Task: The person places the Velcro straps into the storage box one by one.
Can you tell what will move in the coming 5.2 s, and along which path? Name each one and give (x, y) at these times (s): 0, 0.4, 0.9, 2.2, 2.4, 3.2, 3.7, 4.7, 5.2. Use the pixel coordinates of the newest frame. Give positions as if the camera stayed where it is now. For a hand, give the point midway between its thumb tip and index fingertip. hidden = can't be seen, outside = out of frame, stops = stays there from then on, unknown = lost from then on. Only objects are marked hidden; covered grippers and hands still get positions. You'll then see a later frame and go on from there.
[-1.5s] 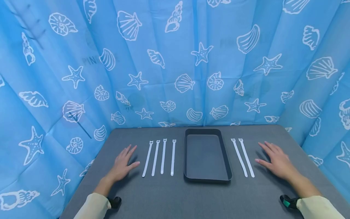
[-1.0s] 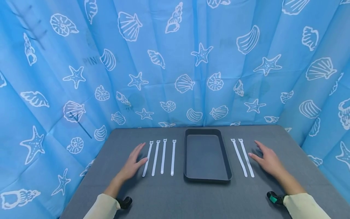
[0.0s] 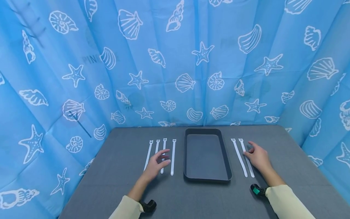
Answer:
white Velcro strap: (247, 158) (247, 158) (248, 159) (250, 160) (251, 160) (253, 156) (243, 148) (221, 148) (213, 151)
left hand: (173, 155) (183, 156) (187, 157) (189, 161) stops
right hand: (251, 148) (252, 149) (253, 150) (249, 153) (250, 153) (249, 144) (240, 137) (220, 135) (213, 138)

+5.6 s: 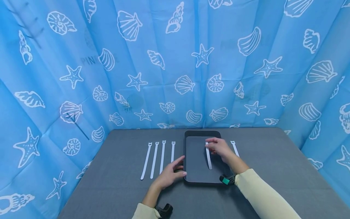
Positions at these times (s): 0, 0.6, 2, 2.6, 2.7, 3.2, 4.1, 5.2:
white Velcro strap: (208, 155) (204, 155) (203, 157) (203, 157) (203, 157) (200, 157) (191, 157) (188, 157)
right hand: (210, 143) (205, 143) (205, 148) (204, 149) (204, 150) (202, 151) (195, 149) (192, 148)

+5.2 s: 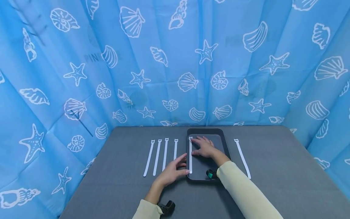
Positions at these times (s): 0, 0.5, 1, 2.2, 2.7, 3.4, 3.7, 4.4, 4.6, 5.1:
white Velcro strap: (243, 159) (243, 159) (243, 159) (243, 159) (243, 159) (247, 159) (246, 160) (244, 161) (242, 158) (240, 150)
right hand: (195, 146) (199, 141) (206, 142) (232, 143) (241, 150) (245, 151) (245, 151) (239, 149) (238, 145) (236, 136)

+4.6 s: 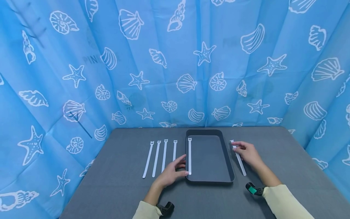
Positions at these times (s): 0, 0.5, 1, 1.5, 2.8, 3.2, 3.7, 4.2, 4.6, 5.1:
white Velcro strap: (239, 158) (236, 150) (227, 145) (217, 145) (203, 153) (203, 154) stops
right hand: (237, 146) (235, 137) (228, 132) (218, 132) (207, 141) (206, 144) (205, 147) (205, 146) (204, 146) (203, 149)

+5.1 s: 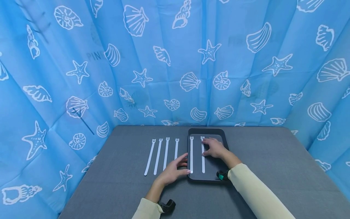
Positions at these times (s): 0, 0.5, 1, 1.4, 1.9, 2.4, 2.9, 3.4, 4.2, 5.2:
right hand: (205, 148) (202, 148) (199, 148) (199, 148) (199, 148) (204, 143) (215, 138) (228, 139) (232, 148) (232, 150)

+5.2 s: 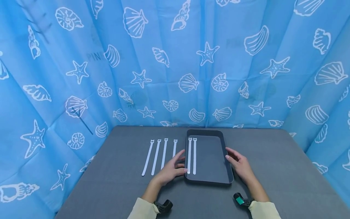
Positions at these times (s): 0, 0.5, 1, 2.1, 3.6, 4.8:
white Velcro strap: (148, 158) (148, 158) (148, 158) (150, 156) (152, 158) (181, 162)
left hand: (189, 159) (181, 155) (160, 149) (148, 149) (154, 152) (178, 150)

